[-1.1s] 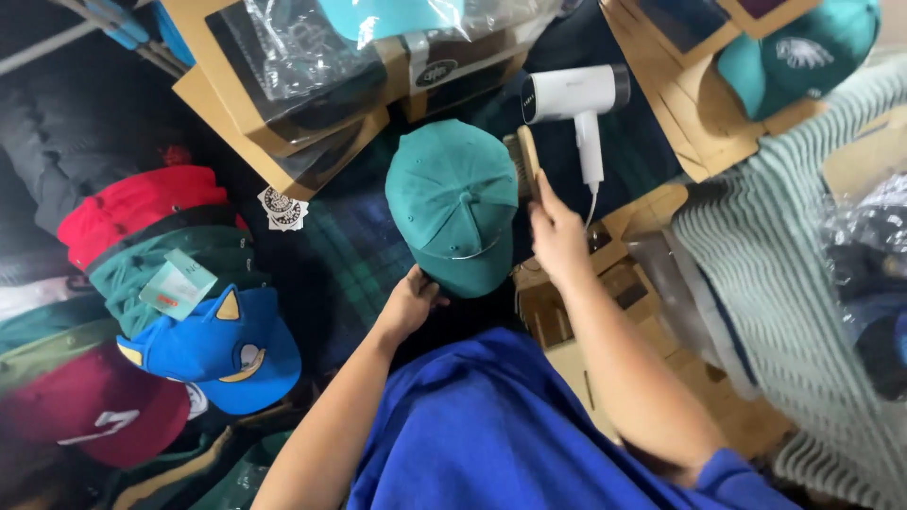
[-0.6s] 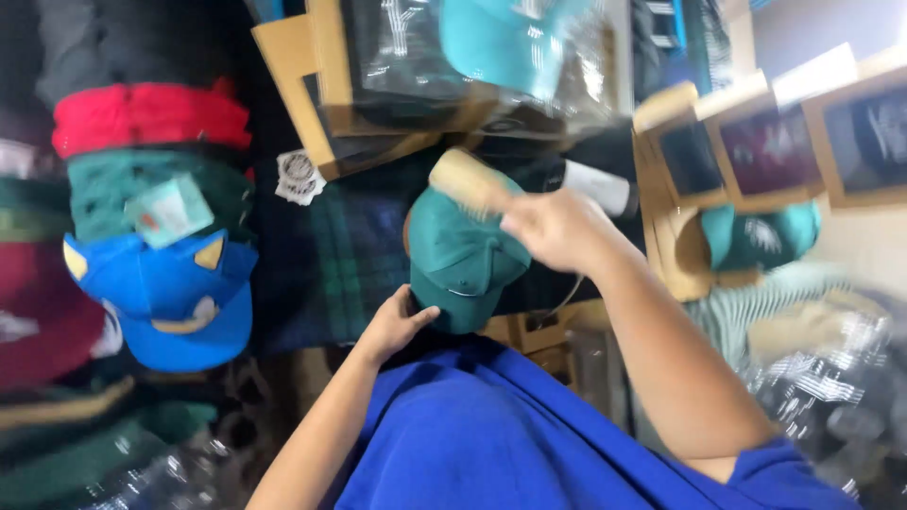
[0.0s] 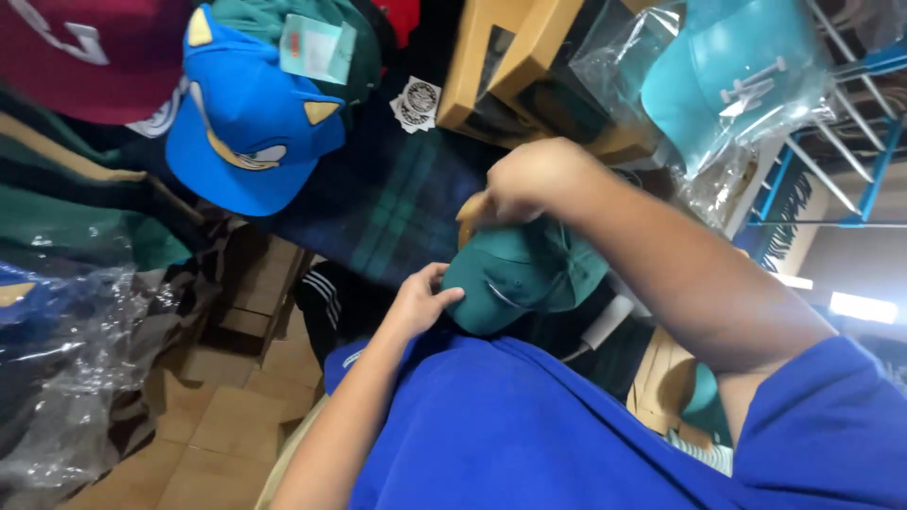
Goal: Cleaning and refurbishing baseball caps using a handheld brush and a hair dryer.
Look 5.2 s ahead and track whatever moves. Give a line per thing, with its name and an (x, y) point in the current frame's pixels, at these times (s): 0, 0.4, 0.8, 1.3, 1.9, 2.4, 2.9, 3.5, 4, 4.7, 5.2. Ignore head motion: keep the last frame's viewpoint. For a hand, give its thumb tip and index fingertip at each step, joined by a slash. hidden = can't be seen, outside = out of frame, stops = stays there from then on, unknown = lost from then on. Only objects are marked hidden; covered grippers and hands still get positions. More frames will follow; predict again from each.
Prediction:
wooden hand brush: (475, 210) (597, 190) (562, 339) (567, 338) (516, 355) (494, 292) (558, 326) (586, 309) stops
white hair dryer: (609, 320) (609, 320) (609, 320) (609, 320) (609, 320) (609, 320) (609, 320) (627, 296) (637, 310) (638, 310) (673, 272)
plain teal baseball cap: (522, 272) (526, 262) (513, 262) (515, 255) (515, 251) (512, 247) (501, 254) (500, 257) (579, 275) (592, 274) (599, 276)
left hand: (466, 292)/(459, 273) (465, 296)/(460, 277) (462, 296)/(450, 271) (470, 295)/(454, 272) (455, 292)/(448, 275) (436, 288)/(441, 283) (450, 296)/(450, 285) (473, 305)/(458, 293) (564, 237)/(568, 216) (592, 241)/(608, 222) (594, 240)/(611, 222)
right hand: (500, 220)/(509, 217) (615, 214)/(607, 193) (551, 353)/(557, 332) (522, 359)/(544, 339) (478, 374)/(498, 358) (472, 316)/(461, 299) (525, 345)/(531, 339) (600, 330)/(614, 333) (612, 358)/(619, 343) (632, 351)/(636, 347) (647, 316)/(642, 306)

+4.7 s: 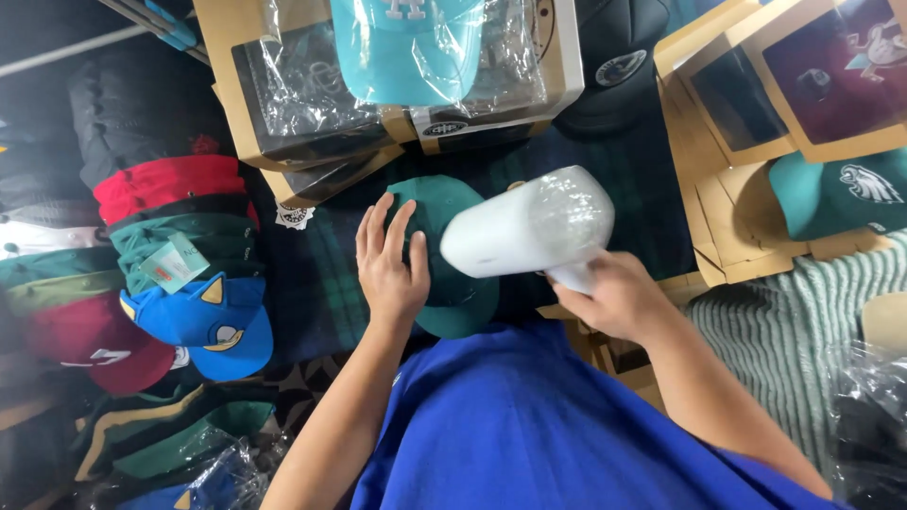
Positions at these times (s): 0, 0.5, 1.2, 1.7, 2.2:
white hair dryer: (536, 234) (549, 167) (367, 263) (330, 215) (310, 256)
plain teal baseball cap: (439, 255) (441, 255) (449, 257) (420, 267) (412, 273)
left hand: (413, 232)/(411, 205) (408, 233)/(409, 206) (410, 271)/(408, 285) (368, 262)/(349, 229) (323, 277)/(325, 257)
right hand: (555, 278)/(567, 265) (553, 230)/(553, 217) (419, 352)/(412, 313) (420, 244)/(416, 222) (420, 242)/(414, 219)

